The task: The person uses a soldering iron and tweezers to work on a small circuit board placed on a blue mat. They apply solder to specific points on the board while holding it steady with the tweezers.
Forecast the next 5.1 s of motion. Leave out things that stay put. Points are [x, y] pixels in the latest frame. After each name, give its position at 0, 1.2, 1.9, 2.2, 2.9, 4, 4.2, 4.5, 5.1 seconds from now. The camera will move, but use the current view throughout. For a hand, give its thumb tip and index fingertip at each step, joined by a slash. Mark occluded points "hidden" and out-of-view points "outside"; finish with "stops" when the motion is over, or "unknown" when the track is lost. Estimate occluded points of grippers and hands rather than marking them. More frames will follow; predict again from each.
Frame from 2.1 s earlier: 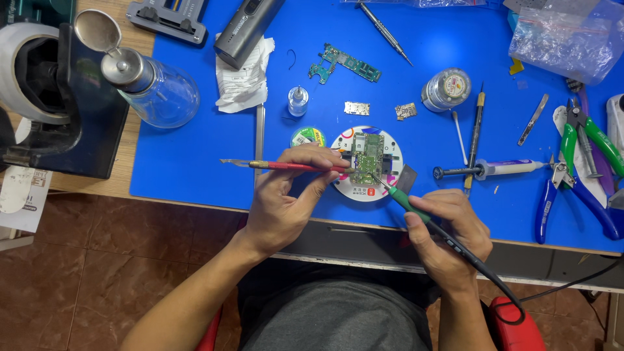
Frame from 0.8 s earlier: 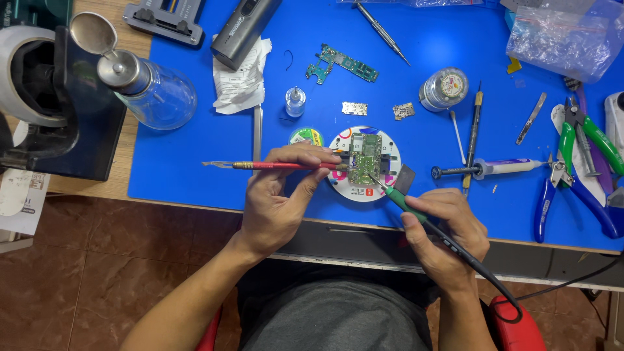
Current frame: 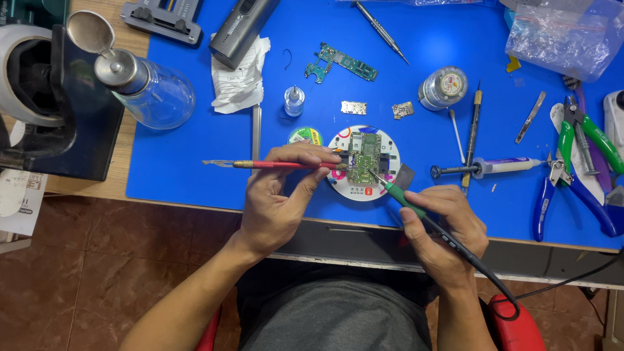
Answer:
green and black soldering iron: [426, 218] [423, 217] [437, 217] [444, 224] [444, 221] [433, 223] stops
right hand: [407, 214]/[413, 203] [401, 213]/[408, 199] [418, 216]/[425, 203] [425, 220]/[430, 207] [424, 219]/[430, 206] [411, 219]/[416, 209] [410, 219]/[415, 209] stops

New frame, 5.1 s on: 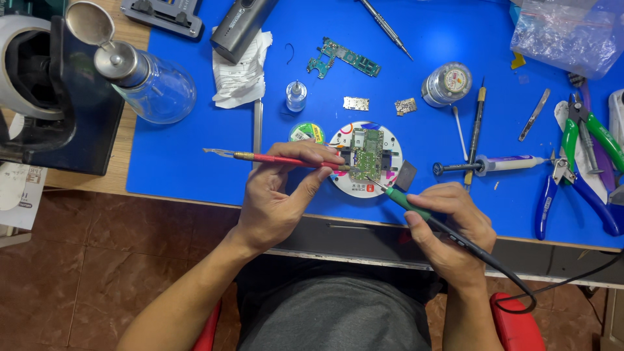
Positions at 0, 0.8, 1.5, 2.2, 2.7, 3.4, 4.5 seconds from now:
green and black soldering iron: [430, 218] [429, 218] [460, 167] [449, 170] [456, 166] [449, 170] [445, 171]
right hand: [407, 215]/[412, 205] [408, 216]/[413, 204] [449, 174]/[444, 164] [434, 175]/[430, 170] [443, 167]/[437, 165] [435, 167]/[432, 170] [430, 170]/[427, 170]

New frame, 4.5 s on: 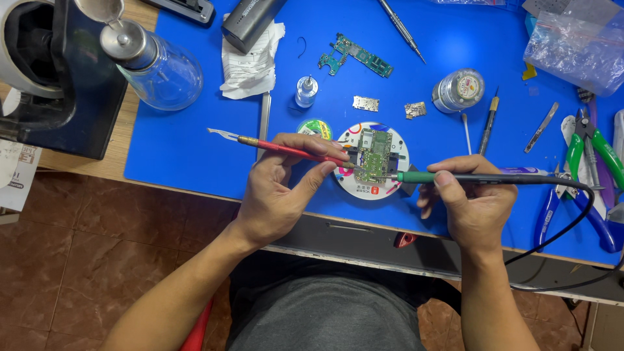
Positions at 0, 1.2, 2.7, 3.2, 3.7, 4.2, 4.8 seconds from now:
green and black soldering iron: [452, 177] [463, 181] [459, 181] [450, 193] stops
right hand: [438, 176]/[434, 176] [450, 177]/[446, 178] [452, 186]/[449, 176] [443, 190]/[442, 189] [438, 192]/[437, 191] stops

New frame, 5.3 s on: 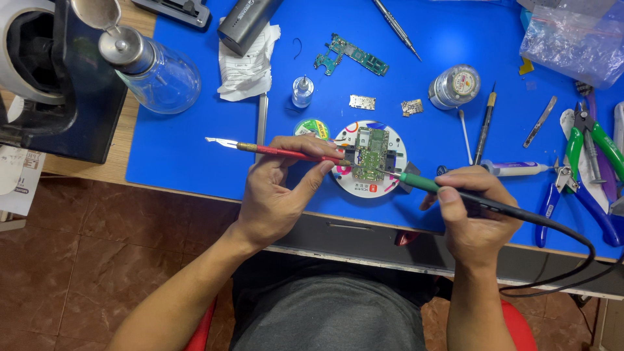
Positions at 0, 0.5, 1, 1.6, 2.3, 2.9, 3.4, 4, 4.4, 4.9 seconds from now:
green and black soldering iron: [452, 193] [465, 163] [455, 163] stops
right hand: [444, 191]/[444, 188] [454, 168]/[452, 162] [441, 170]/[436, 162] stops

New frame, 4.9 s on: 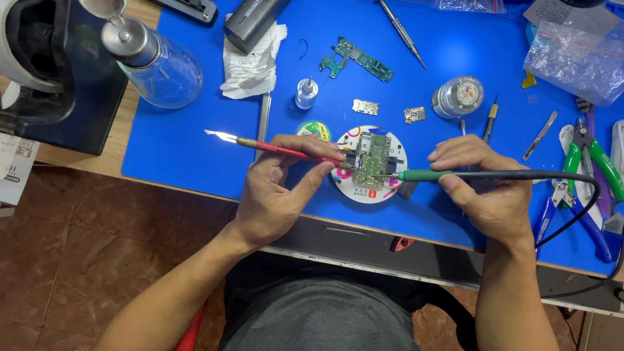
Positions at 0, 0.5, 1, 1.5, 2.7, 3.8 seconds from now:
green and black soldering iron: [456, 175] [456, 176] [456, 175] [458, 202] [424, 229] outside
right hand: [441, 181]/[437, 173] [441, 180]/[437, 172] [443, 181]/[438, 173] [443, 210]/[446, 195] [415, 236]/[419, 220] outside

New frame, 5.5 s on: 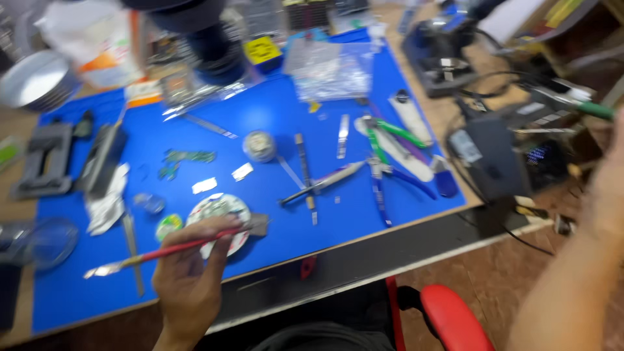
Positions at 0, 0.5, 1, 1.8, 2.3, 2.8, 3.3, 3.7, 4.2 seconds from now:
red-handled craft knife: [174, 250] [136, 248] [109, 239] [105, 246] [154, 275] [300, 145] [288, 151] [291, 147] [293, 142]
clear round jar lid with label: [258, 144] [258, 144] [258, 144] [259, 141] [292, 157] stops
left hand: [229, 246]/[216, 238] [180, 243]/[173, 237] [140, 234]/[140, 225] [131, 237]/[130, 228] [177, 253]/[161, 241] [171, 245]/[144, 230] [161, 240]/[147, 229] stops

